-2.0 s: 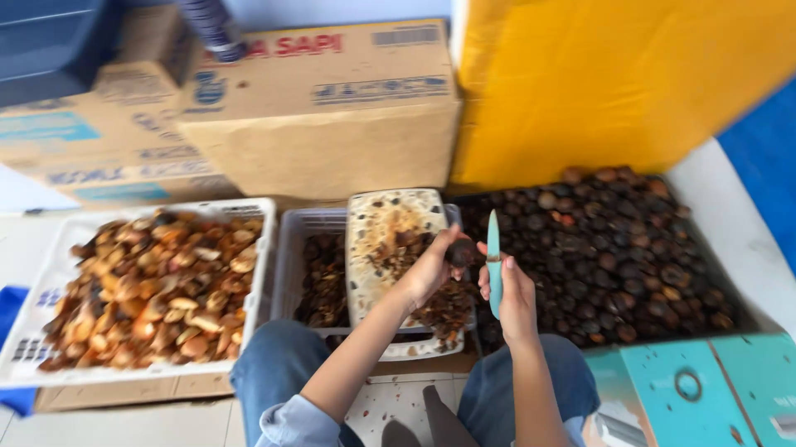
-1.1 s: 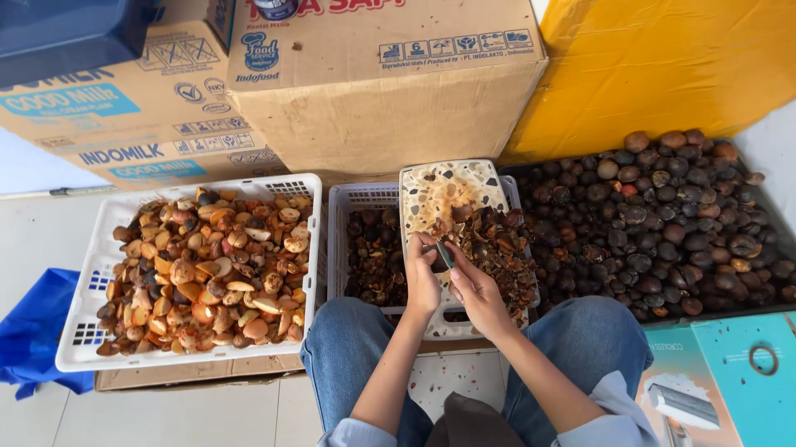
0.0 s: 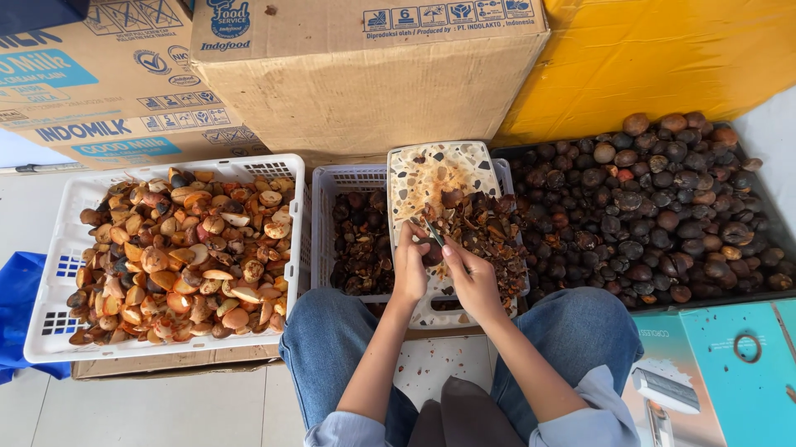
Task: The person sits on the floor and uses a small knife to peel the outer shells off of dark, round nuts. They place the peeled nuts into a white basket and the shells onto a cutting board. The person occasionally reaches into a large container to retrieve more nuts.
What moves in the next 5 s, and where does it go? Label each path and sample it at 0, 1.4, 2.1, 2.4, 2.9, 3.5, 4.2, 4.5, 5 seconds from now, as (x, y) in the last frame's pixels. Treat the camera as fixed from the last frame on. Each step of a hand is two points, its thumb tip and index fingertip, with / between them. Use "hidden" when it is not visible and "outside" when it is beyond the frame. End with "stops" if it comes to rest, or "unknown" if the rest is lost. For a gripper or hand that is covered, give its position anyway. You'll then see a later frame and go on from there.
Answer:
small teal knife: (439, 238) (442, 226) (437, 222) (447, 211) (434, 227) (435, 216) (435, 224) (437, 216) (431, 224)
dark round nut: (429, 250) (425, 217) (426, 217) (428, 220) (422, 223) (426, 222) (421, 223) (422, 221) (419, 230)
left hand: (421, 243)/(422, 238) (430, 221)/(432, 197) (422, 221)/(428, 202) (419, 220)/(425, 210) (424, 229)/(418, 213) (412, 214)/(423, 210) (406, 211)/(418, 224) (403, 207)/(417, 226) (405, 211)/(418, 238)
right hand: (448, 252)/(441, 235) (446, 233)/(439, 206) (444, 230)/(435, 200) (452, 219)/(440, 207) (438, 229)/(423, 203) (447, 227)/(433, 206) (437, 226)/(429, 208) (445, 225)/(434, 207) (433, 229)/(423, 211)

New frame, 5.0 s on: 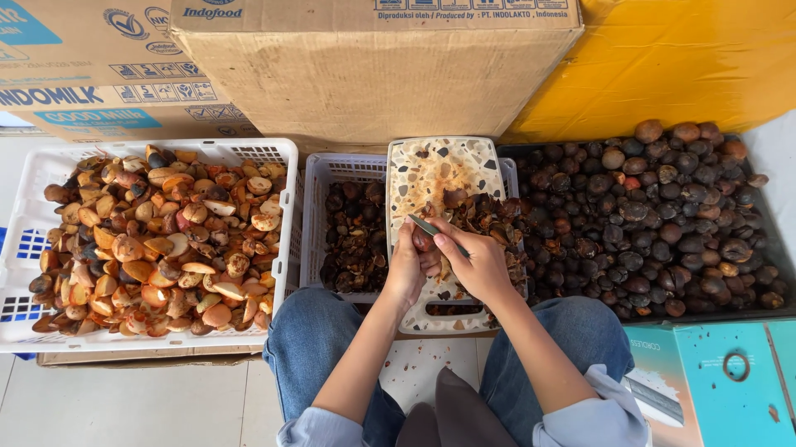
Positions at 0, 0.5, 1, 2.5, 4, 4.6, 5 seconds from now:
small teal knife: (438, 233) (434, 252) (431, 234) (433, 232) (438, 229) (465, 209) (432, 238)
dark round nut: (423, 238) (421, 232) (420, 235) (419, 225) (434, 215) (442, 220) (430, 216)
left hand: (409, 216)/(422, 247) (410, 211)/(418, 235) (417, 209)/(426, 228) (422, 226)/(418, 213) (434, 223)/(427, 200) (435, 224)/(431, 205) (413, 219)/(422, 205)
right hand: (439, 240)/(429, 218) (430, 255)/(428, 220) (434, 240)/(420, 211) (439, 240)/(432, 209) (441, 233)/(444, 199) (468, 211)/(451, 227) (432, 240)/(439, 193)

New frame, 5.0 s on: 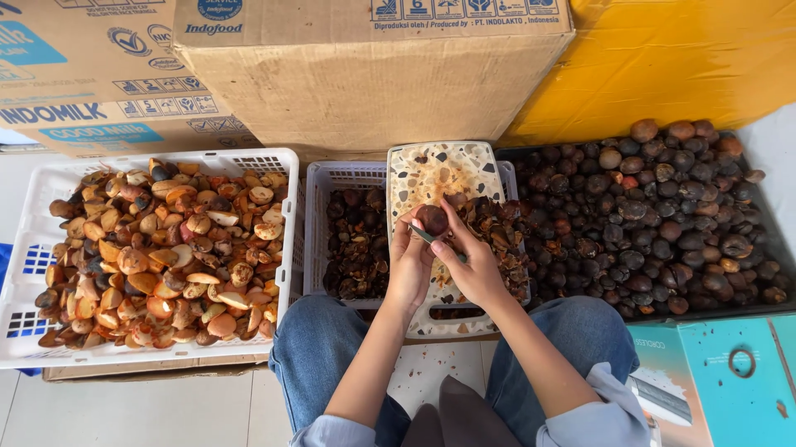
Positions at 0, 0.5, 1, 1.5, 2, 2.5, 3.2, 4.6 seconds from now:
small teal knife: (434, 241) (442, 232) (445, 238) (454, 218) (431, 254) (435, 249) stops
dark round nut: (432, 220) (434, 220) (434, 226) (436, 228) (423, 241) (422, 240) (421, 245) (423, 239)
left hand: (415, 223)/(423, 209) (420, 222)/(429, 201) (416, 229)/(430, 208) (414, 227)/(430, 209) (409, 224)/(422, 232) (411, 222)/(422, 235) (405, 227)/(417, 232) (408, 224)/(428, 229)
right hand: (433, 243)/(440, 197) (447, 240)/(442, 207) (447, 239)/(442, 208) (459, 231)/(444, 221) (431, 255)/(424, 228) (435, 253)/(427, 224) (439, 254)/(423, 228) (436, 246)/(427, 218)

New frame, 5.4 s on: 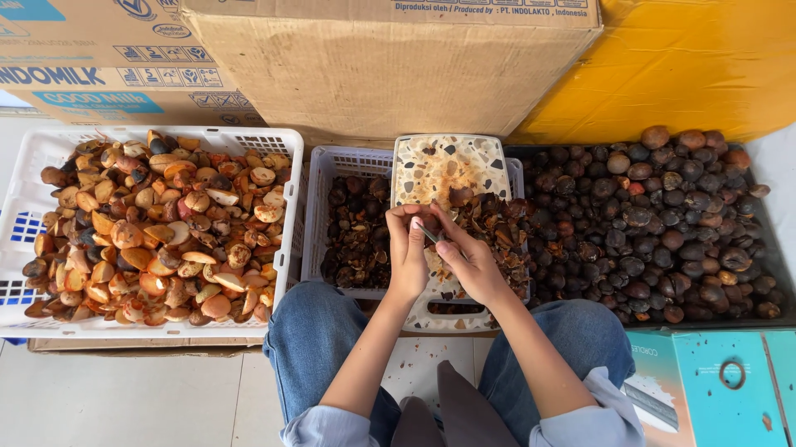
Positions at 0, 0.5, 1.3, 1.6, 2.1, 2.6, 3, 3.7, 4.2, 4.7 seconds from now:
small teal knife: (434, 237) (442, 234) (450, 230) (451, 231) (458, 219) (449, 232) (444, 237) (453, 221) (440, 245) (444, 233)
dark round nut: (427, 226) (434, 216) (442, 217) (444, 216) (441, 231) (440, 217) (435, 220) (437, 227) stops
left hand: (412, 218)/(420, 209) (429, 220)/(426, 207) (435, 225)/(425, 202) (435, 221)/(432, 201) (446, 229)/(444, 211) (426, 219)/(424, 200) (414, 216)/(434, 202) (415, 218)/(437, 207) (407, 211)/(429, 210) (412, 216)/(430, 223)
right hand: (441, 240)/(433, 207) (444, 241)/(445, 203) (453, 236)/(453, 202) (449, 233)/(453, 200) (456, 229)/(459, 206) (447, 234)/(448, 202) (443, 242)/(446, 208) (450, 231)/(446, 208) (440, 250)/(437, 216) (444, 241)/(437, 218)

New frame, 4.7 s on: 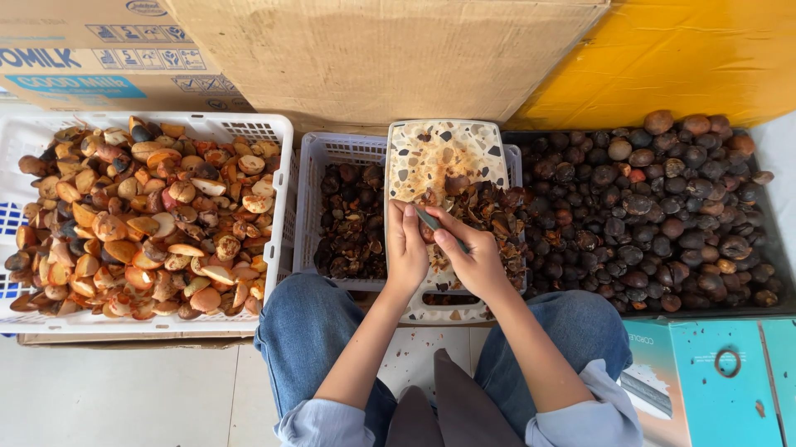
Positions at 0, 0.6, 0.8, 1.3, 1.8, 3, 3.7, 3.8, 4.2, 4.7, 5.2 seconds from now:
small teal knife: (437, 226) (473, 209) (470, 232) (459, 278) (439, 279) (467, 274) (483, 268) (486, 266) (477, 268) (449, 275) (437, 274)
dark round nut: (427, 225) (427, 210) (425, 243) (416, 258) (416, 269) (439, 278) (457, 261) (465, 255) (457, 260) (424, 269) (425, 285)
left hand: (404, 208)/(423, 215) (425, 213)/(417, 196) (432, 246)/(415, 227) (407, 276)/(408, 243) (433, 269)/(429, 256) (422, 273)/(453, 268) (442, 279)/(441, 247) (433, 284)/(437, 255) (441, 276)/(430, 248) (409, 269)/(423, 247) (418, 286)/(427, 270)
right hand: (437, 234)/(429, 210) (463, 221)/(472, 191) (470, 253)/(469, 215) (459, 299)/(456, 263) (448, 294)/(443, 266) (450, 274)/(448, 261) (469, 253)/(470, 251) (478, 250)/(475, 247) (476, 251)/(464, 253) (460, 282)/(447, 263) (444, 289)/(435, 261)

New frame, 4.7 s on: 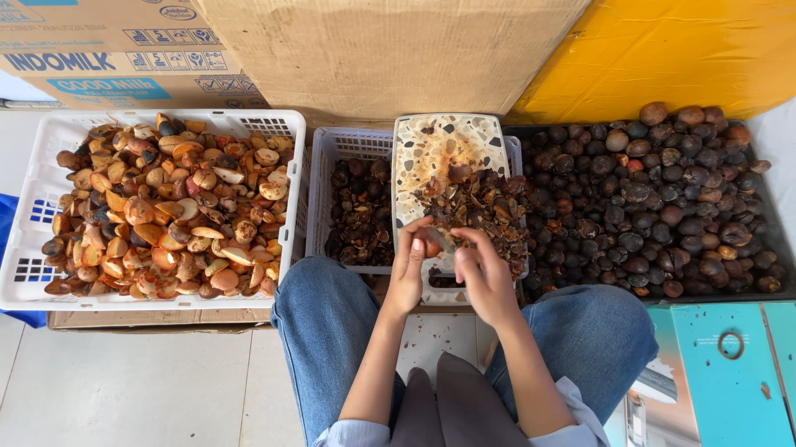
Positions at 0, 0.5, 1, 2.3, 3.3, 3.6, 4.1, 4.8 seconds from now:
small teal knife: (453, 245) (441, 245) (432, 262) (442, 220) (442, 206) (438, 219) (468, 201) (436, 242)
dark round nut: (429, 241) (430, 255) (425, 249) (428, 206) (433, 216) (431, 209) (398, 194) (393, 223)
left hand: (415, 240)/(428, 221) (424, 254)/(432, 242) (407, 246)/(419, 240) (410, 191)/(434, 197) (416, 201)/(431, 213) (418, 196)/(431, 206) (396, 185)/(390, 182) (408, 219)/(397, 209)
right hand: (463, 250)/(451, 235) (448, 258)/(440, 233) (435, 269)/(430, 232) (443, 225)/(437, 190) (445, 213)/(433, 187) (441, 223)/(437, 190) (469, 214)/(471, 190) (439, 276)/(431, 240)

